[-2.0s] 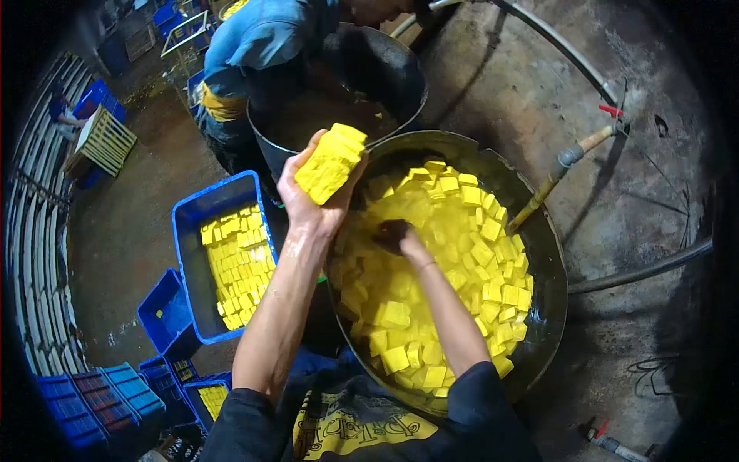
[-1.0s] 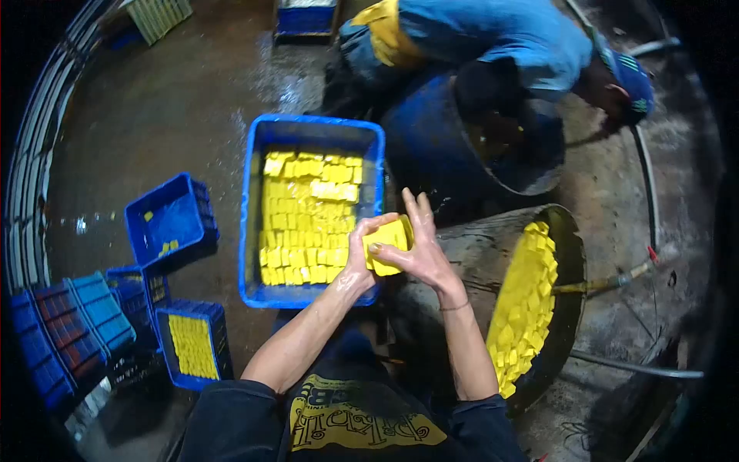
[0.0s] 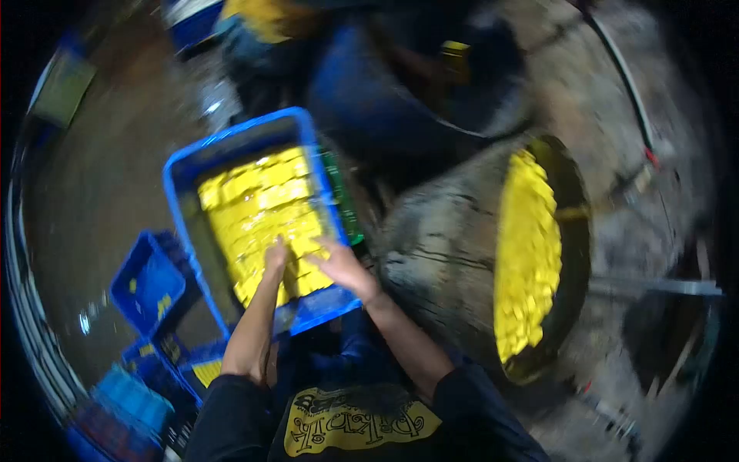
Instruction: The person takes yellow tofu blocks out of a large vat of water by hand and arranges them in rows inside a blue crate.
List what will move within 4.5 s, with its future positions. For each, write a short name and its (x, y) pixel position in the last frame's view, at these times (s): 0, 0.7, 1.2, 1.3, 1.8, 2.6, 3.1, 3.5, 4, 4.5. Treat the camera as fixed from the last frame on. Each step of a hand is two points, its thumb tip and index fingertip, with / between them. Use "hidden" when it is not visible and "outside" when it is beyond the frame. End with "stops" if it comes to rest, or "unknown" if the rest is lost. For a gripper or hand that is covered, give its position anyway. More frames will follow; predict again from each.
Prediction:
stack of yellow tofu blocks: hidden hidden hidden hidden (540, 206) (551, 208) (569, 190) (551, 210) (459, 264) (288, 269)
left hand: (283, 232)/(278, 241) (484, 247)/(484, 242) (506, 210)/(508, 204) (499, 203)/(501, 195) (532, 207)/(533, 190) (547, 191)/(555, 190) (565, 169)/(569, 160) (534, 191)/(547, 163) (418, 227)/(442, 207) (248, 245)/(282, 238)
right hand: (309, 257)/(315, 241) (512, 274)/(513, 260) (542, 207)/(540, 199) (543, 193)/(542, 184) (551, 216)/(549, 205) (548, 248)/(550, 232) (515, 248)/(512, 241) (507, 254)/(506, 240) (481, 291)/(480, 267) (279, 282)/(272, 252)

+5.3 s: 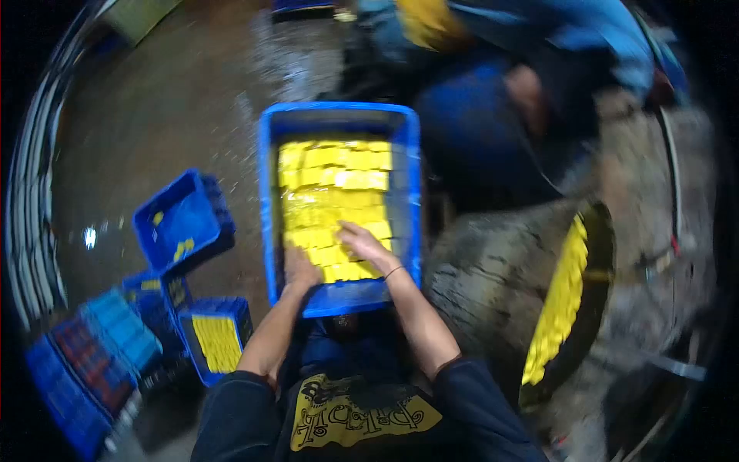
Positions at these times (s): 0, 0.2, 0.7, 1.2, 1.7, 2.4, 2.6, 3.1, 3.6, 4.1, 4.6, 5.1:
stack of yellow tofu blocks: hidden hidden hidden (567, 309) (559, 272) (580, 280) (584, 277) (608, 239) (616, 251) (532, 266) (388, 243) (302, 217)
left hand: (317, 266)/(299, 247) (347, 244)/(329, 224) (530, 325)/(531, 321) (538, 297)/(538, 291) (566, 277)/(564, 273) (581, 261)/(582, 263) (583, 262)/(586, 264) (610, 226)/(613, 226) (619, 242)/(626, 230) (505, 229)/(517, 218) (366, 207)/(393, 207) (311, 252)/(302, 236)
right hand: (337, 237)/(340, 225) (400, 281)/(396, 258) (542, 327)/(550, 319) (566, 310)/(566, 302) (557, 278)/(557, 268) (589, 281)/(587, 277) (594, 277)/(594, 272) (540, 292)/(540, 288) (535, 280)/(537, 271) (550, 306)/(554, 282) (383, 249)/(392, 196) (290, 214)/(316, 202)

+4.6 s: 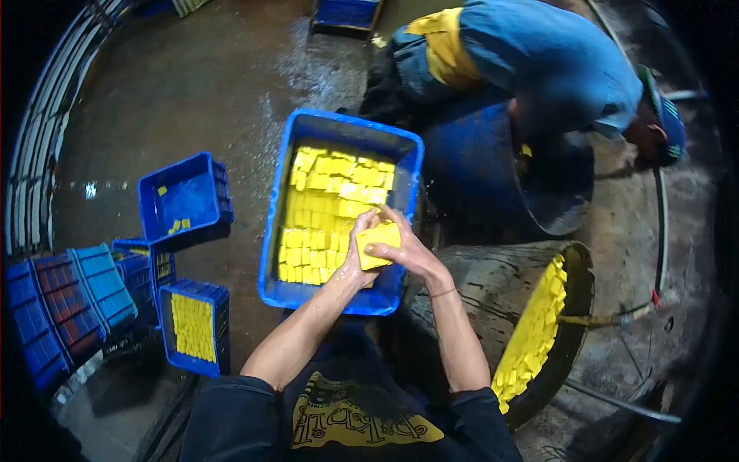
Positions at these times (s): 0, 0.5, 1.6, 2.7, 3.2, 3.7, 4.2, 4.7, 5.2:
stack of yellow tofu blocks: (378, 245) (303, 216) hidden hidden hidden hidden hidden hidden hidden
stack of yellow tofu blocks: hidden hidden hidden (537, 304) (552, 320) (574, 302) (582, 285) (547, 282) (482, 289)
left hand: (365, 211)/(387, 216) (304, 250)/(299, 233) (523, 337)/(527, 330) (532, 299)/(536, 293) (550, 299)/(554, 302) (575, 286)/(581, 290) (582, 269)/(589, 266) (538, 269)/(553, 256) (462, 256)/(480, 256)
right hand: (373, 247)/(388, 205) (292, 210)/(318, 206) (515, 351)/(515, 347) (535, 318)/(538, 307) (557, 321)/(559, 317) (533, 340)/(539, 327) (531, 306)/(532, 301) (541, 320)/(540, 307) (492, 304)/(495, 286)

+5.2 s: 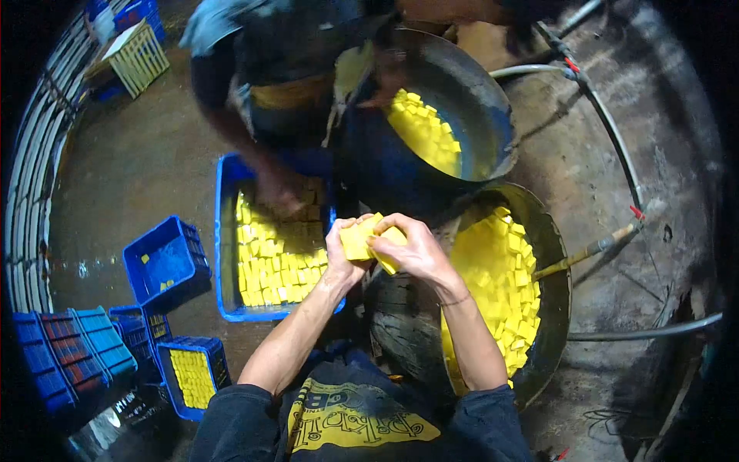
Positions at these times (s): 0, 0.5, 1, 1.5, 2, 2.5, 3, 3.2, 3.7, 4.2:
stack of yellow tofu blocks: (368, 240) (306, 256) (303, 242) (303, 256) hidden hidden hidden hidden hidden hidden
left hand: (349, 220)/(369, 217) (288, 238)/(312, 239) (318, 263)/(313, 249) (295, 272)/(291, 252) (441, 215)/(446, 201) (432, 304)/(439, 304) (479, 287)/(485, 281) (477, 287)/(481, 279) (505, 258)/(509, 257) (517, 255)/(524, 257)
right hand: (372, 246)/(376, 232) (299, 254)/(297, 251) (280, 240)/(300, 233) (297, 243)/(308, 238) (492, 293)/(495, 287) (461, 322)/(464, 314) (521, 268)/(519, 263) (516, 252)/(519, 242) (525, 278)/(525, 273) (527, 264)/(529, 254)

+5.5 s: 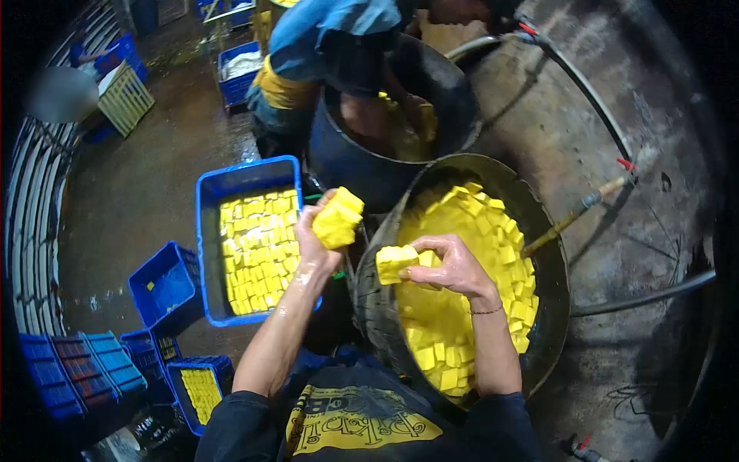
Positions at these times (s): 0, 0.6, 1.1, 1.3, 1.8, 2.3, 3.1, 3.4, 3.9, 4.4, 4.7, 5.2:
stack of yellow tofu blocks: (337, 218) (246, 263) (277, 291) (281, 294) hidden hidden hidden hidden hidden hidden hidden hidden
stack of yellow tofu blocks: hidden hidden hidden hidden hidden hidden (475, 263) (491, 258) (487, 249) (462, 187) (473, 184) (364, 195)
left hand: (318, 205)/(336, 191) (248, 240)/(270, 235) (271, 279)/(278, 289) (275, 281)/(278, 288) (459, 280)/(466, 272) (441, 306)/(437, 305) (475, 260)/(475, 256) (482, 240)/(487, 244) (480, 234)/(491, 235) (451, 176)/(467, 169) (459, 166)/(474, 163) (341, 186)/(364, 170)
right hand: (403, 276)/(402, 261) (246, 265)/(258, 228) (272, 296)/(291, 288) (275, 289)/(291, 284) (466, 309)/(469, 298) (466, 319)/(463, 315) (489, 253)/(491, 247) (503, 265)/(501, 258) (495, 237)/(498, 234) (479, 230)/(481, 219) (440, 246)/(446, 242) (444, 259)/(438, 245)

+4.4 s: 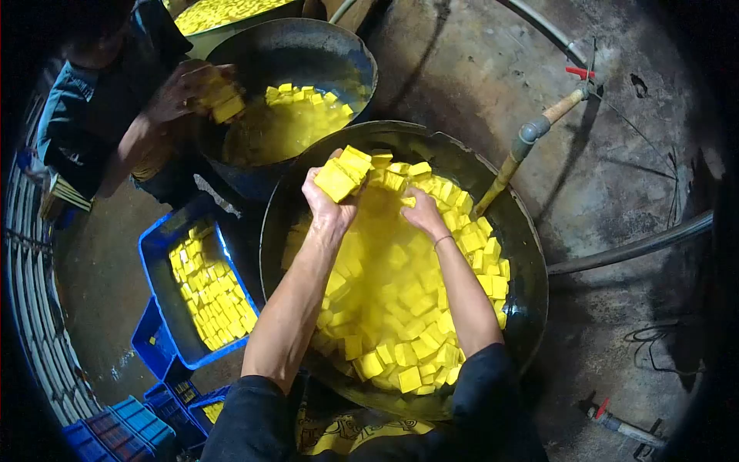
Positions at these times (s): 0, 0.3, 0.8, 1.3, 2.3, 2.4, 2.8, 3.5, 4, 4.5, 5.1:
stack of yellow tofu blocks: (343, 173) (335, 173) (202, 243) (188, 292) (212, 339) (214, 334) hidden hidden hidden hidden hidden
stack of yellow tofu blocks: hidden hidden hidden hidden hidden hidden hidden hidden hidden (430, 240) (414, 231)
left hand: (322, 166)/(343, 149) (303, 160)/(331, 144) (180, 243)/(193, 218) (180, 277)/(192, 264) (199, 324)/(205, 326) (211, 333)/(215, 336) (213, 263)/(207, 249) (370, 281)/(369, 278) (394, 282)/(392, 274) (417, 223)/(428, 226) (407, 218)/(424, 216)
right hand: (404, 206)/(404, 192) (362, 238)/(369, 230) (334, 270)/(328, 253) (174, 307)/(177, 285) (207, 333)/(216, 333) (200, 329)/(208, 330) (218, 339)/(220, 319) (418, 314)/(418, 311) (429, 253)/(439, 247) (436, 245)/(440, 237) (416, 214)/(423, 215)

